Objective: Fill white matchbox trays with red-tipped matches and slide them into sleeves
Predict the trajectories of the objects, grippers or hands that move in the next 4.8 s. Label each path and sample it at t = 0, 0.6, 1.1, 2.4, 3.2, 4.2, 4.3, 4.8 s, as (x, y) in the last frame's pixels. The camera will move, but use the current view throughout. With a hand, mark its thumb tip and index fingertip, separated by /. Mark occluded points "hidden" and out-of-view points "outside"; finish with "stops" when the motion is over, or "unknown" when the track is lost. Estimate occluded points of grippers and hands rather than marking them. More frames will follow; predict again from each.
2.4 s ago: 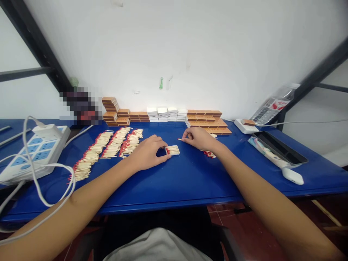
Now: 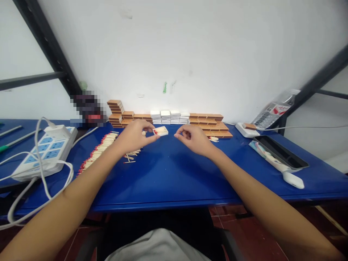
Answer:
white matchbox tray: (161, 131) (129, 148) (181, 158) (180, 150) stops
red-tipped match: hidden hidden (215, 138) (181, 147) hidden hidden hidden hidden
red-tipped match: hidden hidden hidden hidden (215, 138) (212, 139) (212, 139) (192, 140)
left hand: (161, 137)/(156, 135) (124, 159)/(120, 152) (179, 163)/(176, 158) (178, 155)/(176, 150) stops
right hand: (175, 135)/(177, 138) (131, 162)/(136, 158) (215, 138)/(218, 139) (185, 147)/(187, 149) (216, 141)/(219, 142) (208, 140)/(212, 142) (208, 140)/(212, 142) (193, 140)/(196, 143)

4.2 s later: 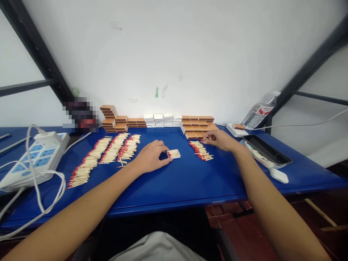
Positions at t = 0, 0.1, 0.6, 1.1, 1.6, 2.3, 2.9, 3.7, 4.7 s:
red-tipped match: (204, 141) (203, 141) (184, 142) (181, 145) hidden hidden hidden hidden hidden
red-tipped match: hidden hidden hidden hidden (204, 140) (205, 140) (205, 140) (173, 153) hidden
right hand: (200, 142)/(204, 143) (200, 142)/(204, 143) (184, 142)/(188, 145) (181, 144)/(184, 146) (204, 142)/(208, 142) (204, 142)/(208, 143) (204, 142)/(207, 143) (173, 153)/(176, 155) (174, 155)/(175, 158)

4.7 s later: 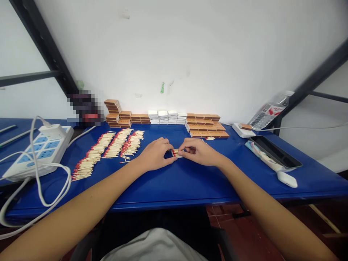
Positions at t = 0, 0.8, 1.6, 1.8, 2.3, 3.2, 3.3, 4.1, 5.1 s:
right hand: (178, 153)/(178, 155) (180, 153)/(179, 154) (184, 154)/(176, 157) (186, 153)/(177, 156) (185, 153)/(181, 155) (183, 154)/(179, 155) (183, 154)/(179, 154) (185, 154)/(177, 156) (140, 115)/(140, 112)

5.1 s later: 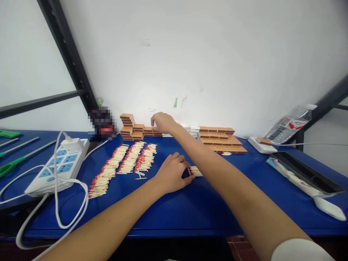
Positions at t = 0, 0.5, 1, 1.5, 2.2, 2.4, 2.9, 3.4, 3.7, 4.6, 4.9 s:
white matchbox tray: (195, 171) (195, 173) (196, 172) (190, 163) (180, 153) (182, 155) (182, 152) (179, 149) (179, 147) (176, 147) (177, 153)
brown matchbox sleeve: (157, 128) (158, 128) (158, 126) (180, 127) (195, 157) (193, 156) (192, 151) (187, 150) (187, 149) (184, 145) (182, 152)
left hand: (194, 177)/(191, 169) (194, 179)/(191, 169) (194, 178)/(187, 173) (189, 168)/(184, 163) (178, 158)/(174, 156) (181, 160)/(178, 159) (182, 158)/(179, 156) (181, 151)/(174, 145) (181, 150)/(174, 143) (183, 153)/(175, 145) (186, 162)/(178, 148)
right hand: (154, 128)/(154, 125) (157, 130)/(157, 125) (156, 126)/(160, 125) (177, 126)/(181, 128) (197, 163)/(197, 156) (194, 163)/(194, 155) (192, 158)/(192, 149) (185, 157)/(186, 149) (184, 154)/(185, 147) (186, 145)/(181, 139) (181, 154)/(172, 145)

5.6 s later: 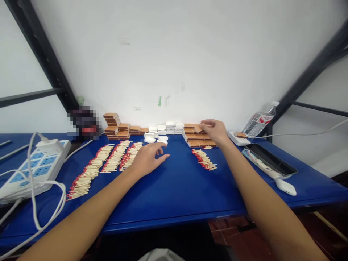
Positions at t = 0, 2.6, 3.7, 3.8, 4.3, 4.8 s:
white matchbox tray: (162, 142) (162, 142) (162, 142) (162, 142) (156, 157) (163, 170)
right hand: (199, 125)/(200, 123) (201, 129)/(213, 125) (198, 126)/(195, 126) (198, 126)/(195, 126) (160, 152)/(162, 152) (210, 148)/(211, 151)

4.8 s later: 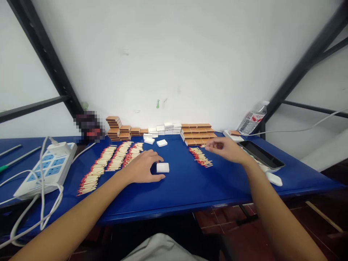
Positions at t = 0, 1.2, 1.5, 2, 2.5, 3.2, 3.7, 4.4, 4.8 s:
white matchbox tray: (163, 167) (163, 168) (165, 168) (170, 164) (166, 163) (168, 166) (166, 159) (164, 159) (171, 165)
red-tipped match: hidden (204, 149) (204, 149) (204, 144) (167, 158) (167, 166) hidden hidden hidden
red-tipped match: hidden hidden hidden hidden hidden hidden (204, 149) (206, 149) (180, 152)
left hand: (164, 176)/(164, 163) (163, 173)/(161, 165) (165, 173)/(165, 167) (170, 170)/(168, 164) (167, 170)/(164, 162) (167, 171)/(165, 165) (164, 164)/(163, 158) (163, 164)/(162, 159) (168, 170)/(168, 163)
right hand: (205, 146)/(206, 148) (203, 150)/(207, 151) (203, 150)/(207, 151) (202, 146)/(206, 149) (166, 161)/(169, 161) (178, 151)/(179, 153) (205, 151)/(208, 151) (204, 150)/(208, 150) (179, 153)/(181, 154)

